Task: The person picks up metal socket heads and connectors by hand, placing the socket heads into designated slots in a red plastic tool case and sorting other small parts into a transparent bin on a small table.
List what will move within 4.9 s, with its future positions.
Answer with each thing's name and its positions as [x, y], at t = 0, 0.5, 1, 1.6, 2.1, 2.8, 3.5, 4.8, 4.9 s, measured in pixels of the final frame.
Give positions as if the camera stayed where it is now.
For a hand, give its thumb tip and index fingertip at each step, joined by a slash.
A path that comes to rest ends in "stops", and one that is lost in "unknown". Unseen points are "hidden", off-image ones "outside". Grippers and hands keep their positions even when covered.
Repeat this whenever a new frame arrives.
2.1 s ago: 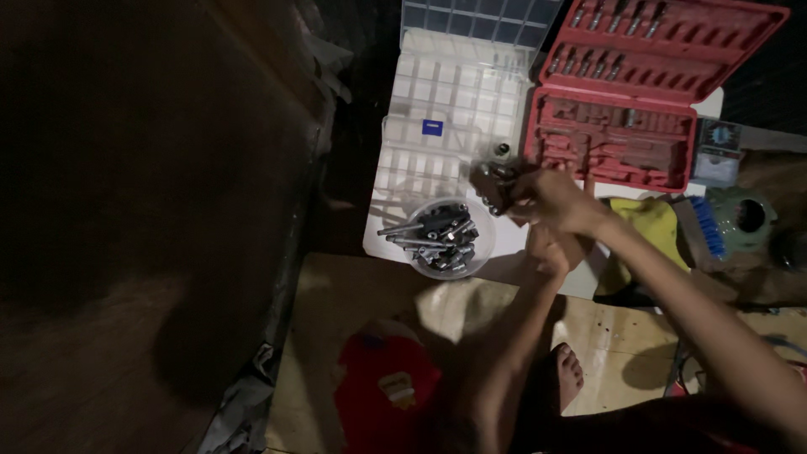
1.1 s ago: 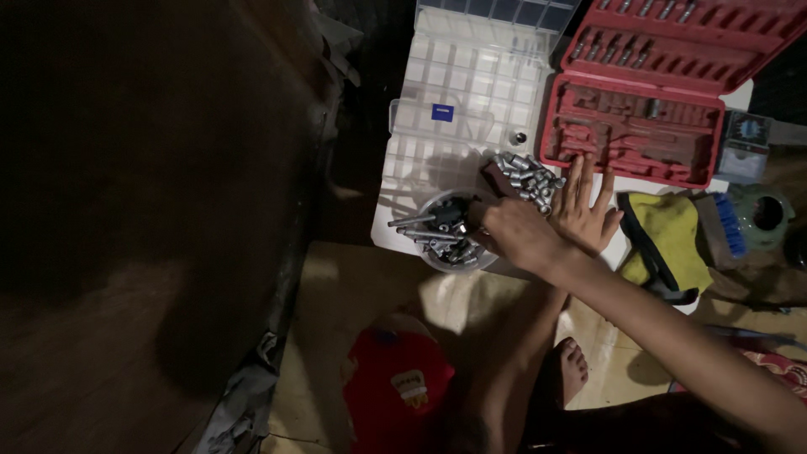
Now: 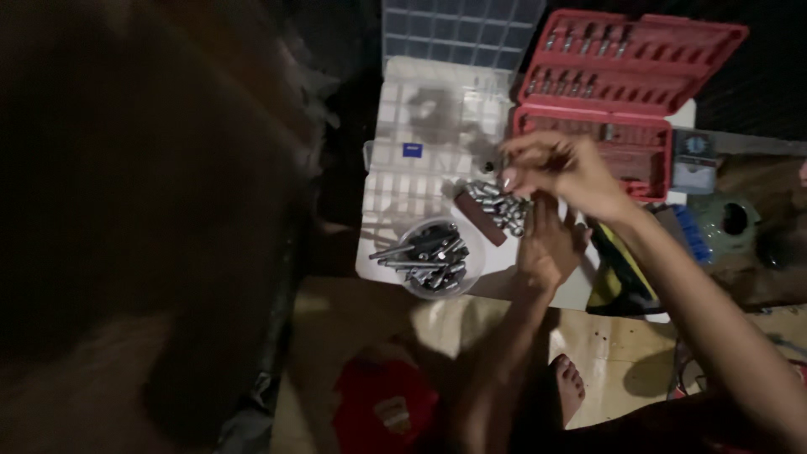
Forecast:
metal socket bit: [507, 174] [528, 150] [548, 188] [603, 173] [702, 159] outside [624, 94] [633, 48] [631, 48]
left hand: [587, 232]/[569, 195] [580, 225]/[561, 195] [560, 211]/[564, 195] [576, 206]/[584, 183] [587, 221]/[566, 188] [588, 212]/[571, 173] [585, 216]/[568, 173] stops
right hand: [520, 181]/[502, 153] [530, 159]/[530, 129] [539, 205]/[560, 170] [576, 188]/[589, 168] [665, 179]/[690, 163] outside [615, 100]/[622, 90] [620, 55]/[628, 53] [616, 57]/[624, 54]

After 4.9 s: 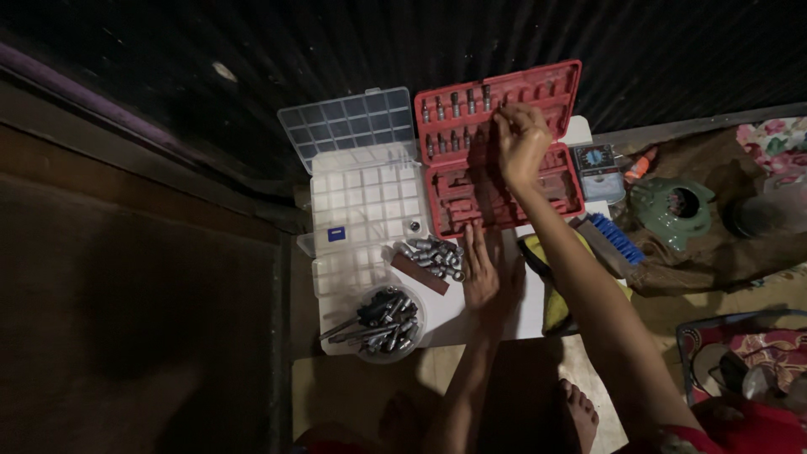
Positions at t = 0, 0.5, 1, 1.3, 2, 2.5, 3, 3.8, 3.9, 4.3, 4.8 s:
small metal socket piece: hidden hidden hidden hidden hidden hidden hidden hidden hidden [394, 309] [523, 239]
left hand: [522, 256]/[491, 225] [522, 257]/[486, 227] [519, 256]/[490, 227] [521, 256]/[491, 227] [516, 258]/[488, 228] [518, 261]/[488, 231] [519, 263]/[488, 233] [519, 264]/[489, 234] [519, 264]/[489, 235] [521, 263]/[491, 232] [509, 246]/[483, 216]
right hand: [499, 115]/[504, 111] [501, 101]/[508, 101] [502, 109]/[510, 103] [503, 106]/[509, 103] [504, 109]/[521, 114] [514, 125]/[513, 116] [437, 277]/[404, 268] [421, 338]/[421, 338] [420, 339]/[419, 338] [416, 332]/[399, 316] [522, 240]/[527, 224]

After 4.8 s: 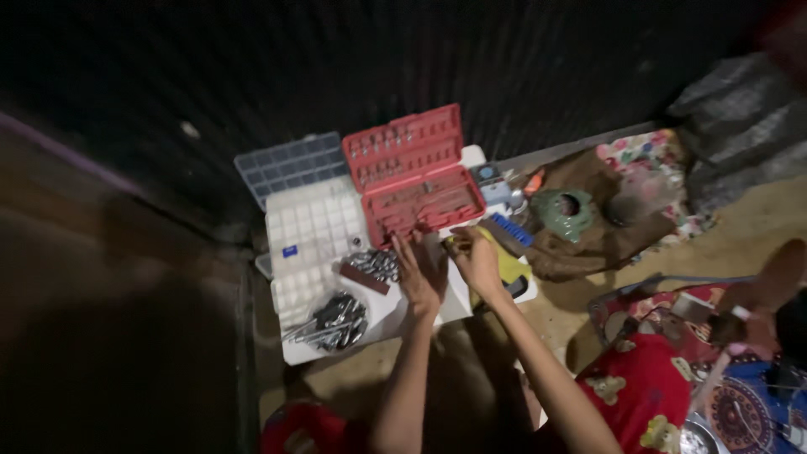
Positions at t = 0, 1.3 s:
small metal socket piece: [450, 243] [508, 228]
left hand: [442, 254]/[417, 230] [426, 260]/[384, 227]
right hand: [449, 244]/[452, 231] [505, 230]/[516, 216]

